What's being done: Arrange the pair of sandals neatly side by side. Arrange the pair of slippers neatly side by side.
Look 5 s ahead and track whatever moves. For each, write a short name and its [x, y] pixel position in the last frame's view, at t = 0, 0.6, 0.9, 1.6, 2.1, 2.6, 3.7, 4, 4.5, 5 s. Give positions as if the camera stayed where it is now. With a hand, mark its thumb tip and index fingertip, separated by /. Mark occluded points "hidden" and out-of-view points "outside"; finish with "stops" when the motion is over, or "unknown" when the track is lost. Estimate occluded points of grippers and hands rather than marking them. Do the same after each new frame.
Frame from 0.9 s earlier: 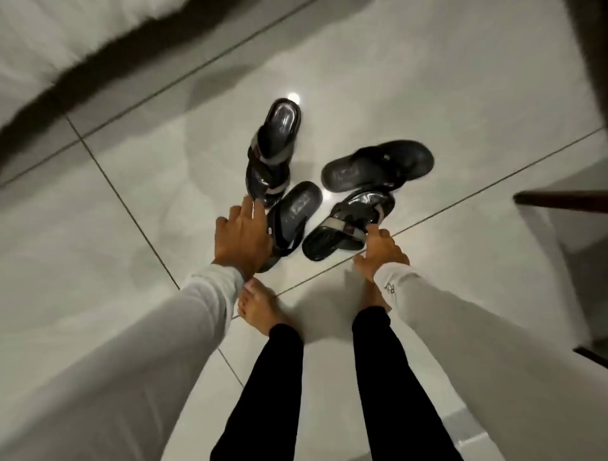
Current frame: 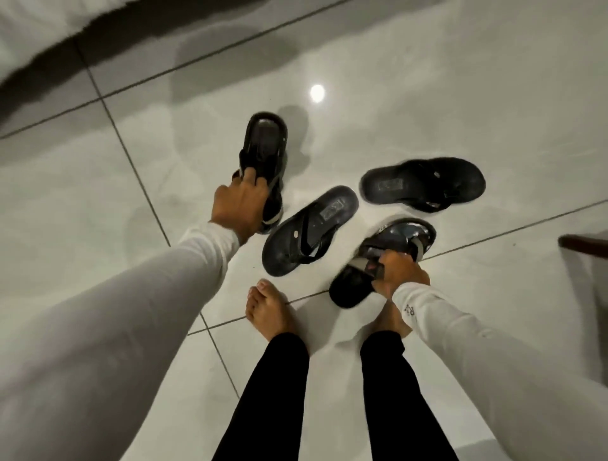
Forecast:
black sandal with grey straps: [261, 171] [160, 271] [155, 253] [182, 229] stops
black sandal with grey straps: [382, 261] [257, 248] [218, 228] [226, 216] stops
black flip-flop slipper: [309, 231] [309, 231] [309, 231] [309, 231] [317, 214] [341, 175] [355, 151] [381, 112] [403, 75] [404, 74]
black flip-flop slipper: [423, 183] [423, 183] [423, 183] [423, 183] [414, 166] [418, 146] [403, 138] [430, 92] [455, 52] [460, 53]
left hand: [253, 205]/[255, 185] [145, 289]/[143, 282] [140, 265]/[141, 263] [241, 243]/[239, 238] [305, 222]/[290, 223] [343, 181]/[336, 195] [377, 160]/[346, 131] [407, 118]/[372, 93] [426, 82]/[390, 60] [375, 173]/[342, 136]
right hand: [375, 281]/[379, 266] [252, 246]/[266, 251] [202, 227]/[214, 236] [349, 224]/[367, 207] [422, 163]/[445, 155] [430, 147]/[447, 155] [420, 165]/[414, 127] [454, 112]/[448, 73] [484, 84]/[474, 40] [434, 148]/[413, 105]

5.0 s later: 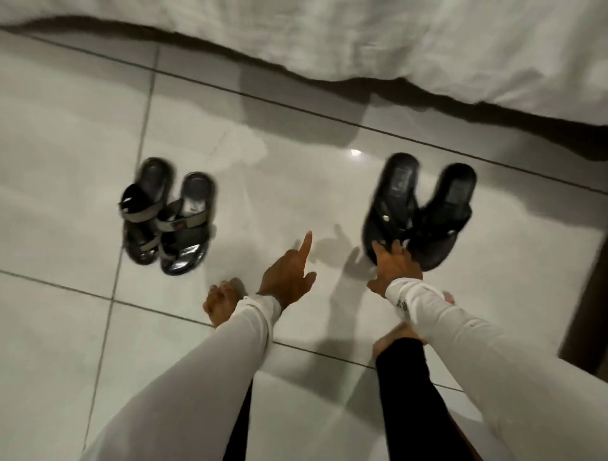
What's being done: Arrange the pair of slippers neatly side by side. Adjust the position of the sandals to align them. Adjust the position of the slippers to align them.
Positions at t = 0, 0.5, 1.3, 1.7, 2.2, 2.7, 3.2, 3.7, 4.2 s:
black sandal with grey straps: [146, 210] [147, 207] [175, 196] [194, 166] [194, 155] [193, 152] [190, 155] stops
black sandal with grey straps: [189, 223] [186, 222] [212, 208] [232, 171] [233, 160] [227, 154] stops
left hand: [314, 274]/[309, 231] [118, 241]/[121, 217] [139, 195]/[148, 187] [164, 151]/[172, 150] [170, 138]/[173, 133] [170, 133]/[175, 128] [217, 191]/[219, 183] [381, 256]/[374, 209] [412, 234]/[393, 184]
right hand: [368, 284]/[376, 241] [177, 248]/[184, 216] [201, 206]/[200, 200] [222, 165]/[221, 158] [223, 153]/[223, 146] [224, 166]/[216, 140] [294, 228]/[301, 195] [436, 257]/[451, 215] [445, 258]/[437, 225]

